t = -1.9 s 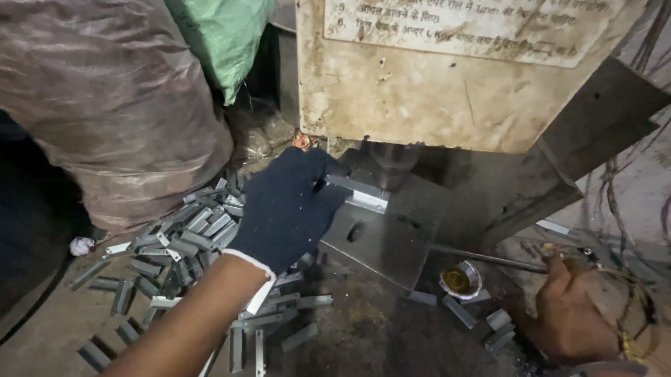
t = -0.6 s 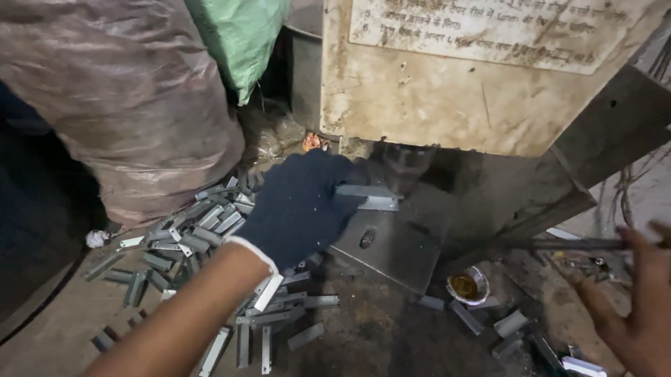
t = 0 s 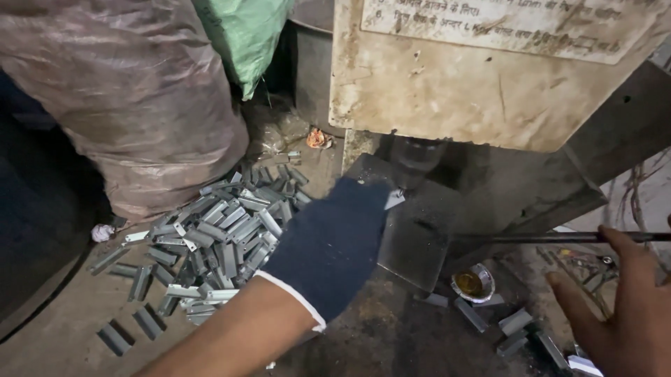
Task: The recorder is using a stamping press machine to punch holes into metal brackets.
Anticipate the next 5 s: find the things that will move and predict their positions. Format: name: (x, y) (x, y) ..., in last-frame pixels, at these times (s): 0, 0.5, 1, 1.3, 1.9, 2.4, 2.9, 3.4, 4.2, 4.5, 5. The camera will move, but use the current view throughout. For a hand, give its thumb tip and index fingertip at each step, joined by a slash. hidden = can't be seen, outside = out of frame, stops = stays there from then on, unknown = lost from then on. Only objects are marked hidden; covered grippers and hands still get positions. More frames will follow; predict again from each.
grey metal angle bracket: (390, 200) (379, 209) (375, 189) (371, 192) (371, 192) (375, 198) (367, 189) (367, 198) (373, 198) (374, 198) (372, 186)
long metal press lever rod: (556, 238) (553, 238) (515, 256) (499, 264) (471, 274) (558, 234) (550, 238) (545, 238) (526, 255) (539, 240) (508, 258)
left hand: (375, 228)/(371, 202) (368, 223)/(371, 202) (355, 190)/(356, 171) (355, 194)/(353, 177) (357, 201)/(348, 179) (374, 209)/(373, 206) (355, 198)/(349, 162) (351, 209)/(341, 149) (391, 211)/(377, 147) (389, 214)/(381, 171) (376, 199)/(381, 148)
right hand: (559, 281)/(610, 231) (578, 275)/(617, 224) unknown

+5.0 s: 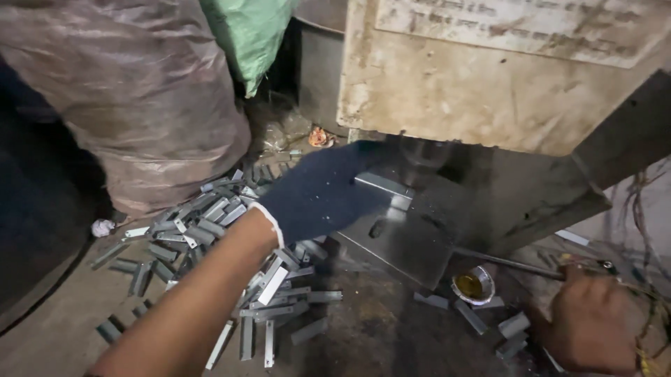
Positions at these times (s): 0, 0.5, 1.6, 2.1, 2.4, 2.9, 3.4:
grey metal angle bracket: (384, 188) (386, 186) (384, 201) (387, 211) (386, 225) (387, 205) (385, 195)
long metal press lever rod: (514, 264) (493, 275) (562, 241) (561, 242) (559, 242) (517, 262) (504, 267)
left hand: (388, 201)/(393, 151) (394, 198)/(391, 151) (391, 213)/(385, 180) (382, 200)/(376, 166) (383, 231)/(377, 214) (389, 209)/(375, 206) (376, 192)/(367, 169)
right hand: (519, 315)/(564, 277) (494, 327)/(520, 289) (588, 279)/(624, 254) (586, 296)/(625, 275) (584, 277)/(632, 254) (539, 312)/(580, 264) (533, 317)/(563, 271)

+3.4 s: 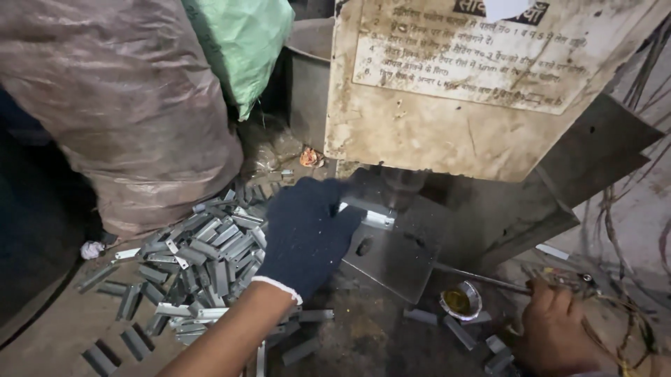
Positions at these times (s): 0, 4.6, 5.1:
long metal press lever rod: (488, 281) (556, 257) (556, 257)

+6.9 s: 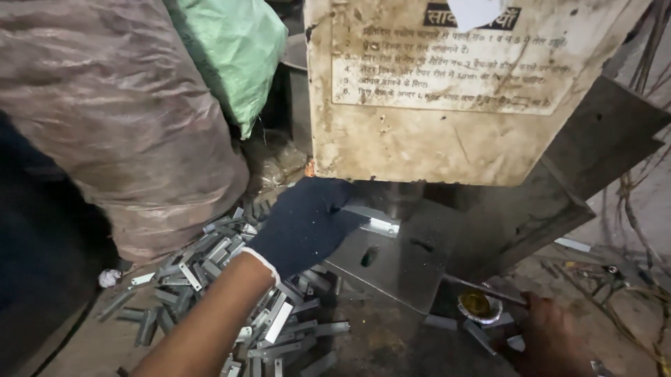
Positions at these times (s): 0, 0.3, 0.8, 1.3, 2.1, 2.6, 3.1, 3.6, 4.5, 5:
grey metal angle bracket: (372, 219) (370, 220) (361, 223) (369, 231) (372, 239) (368, 223) (373, 226) stops
long metal press lever rod: hidden (477, 299) (533, 265) (537, 256) (542, 254) (511, 275) (491, 288) (488, 286) (475, 296) (504, 283)
left hand: (361, 221)/(350, 208) (360, 221)/(352, 190) (356, 231)/(355, 211) (361, 242)/(364, 219) (359, 252)/(363, 236) (356, 229)/(357, 213) (370, 237)/(359, 220) (360, 245)/(362, 229) (364, 234)/(362, 215) (363, 238)/(358, 219)

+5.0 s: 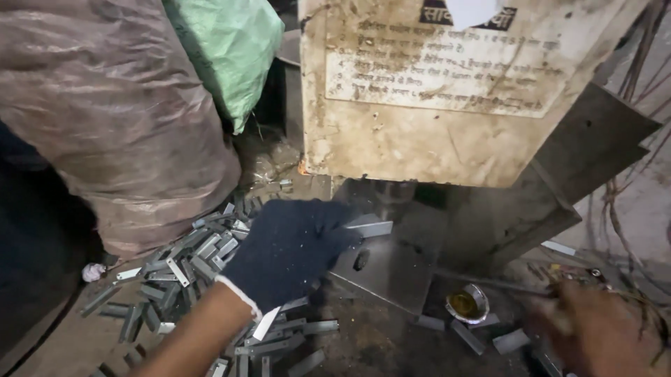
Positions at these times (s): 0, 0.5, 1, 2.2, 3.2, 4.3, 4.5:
grey metal angle bracket: (366, 226) (361, 229) (306, 214) (366, 227) (361, 223) (364, 244) (362, 251)
long metal press lever rod: (498, 284) (549, 255) (539, 255) (489, 285) (527, 271) (527, 256) (538, 255)
left hand: (360, 236)/(355, 217) (360, 242)/(345, 190) (319, 214)/(321, 177) (371, 236)/(368, 214) (365, 233)/(347, 214) (357, 235)/(348, 226) (361, 264)/(352, 248)
right hand: (539, 319)/(552, 290) (578, 268)/(603, 243) (569, 279)/(596, 259) (507, 335)/(542, 285) (575, 314)/(594, 278) (560, 287)/(582, 259) (571, 280)/(604, 247)

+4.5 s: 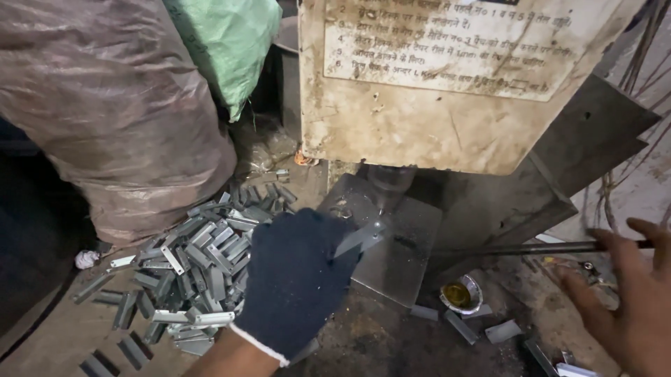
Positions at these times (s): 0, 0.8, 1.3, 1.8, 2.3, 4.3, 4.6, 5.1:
grey metal angle bracket: (359, 241) (357, 227) (362, 208) (362, 208) (367, 212) hidden hidden hidden
long metal press lever rod: (535, 248) (536, 249) (497, 275) (472, 285) (531, 266) (578, 246) stops
left hand: (357, 253)/(348, 237) (355, 234)/(347, 223) (348, 206)/(344, 192) (349, 204)/(333, 188) (352, 212)/(348, 196) (231, 267)/(228, 260) (275, 214)/(267, 204) (328, 214)/(318, 197)
right hand: (567, 274)/(602, 241) (565, 277)/(617, 237) (507, 327)/(557, 269) (470, 343)/(511, 287) (581, 293)/(600, 256) unknown

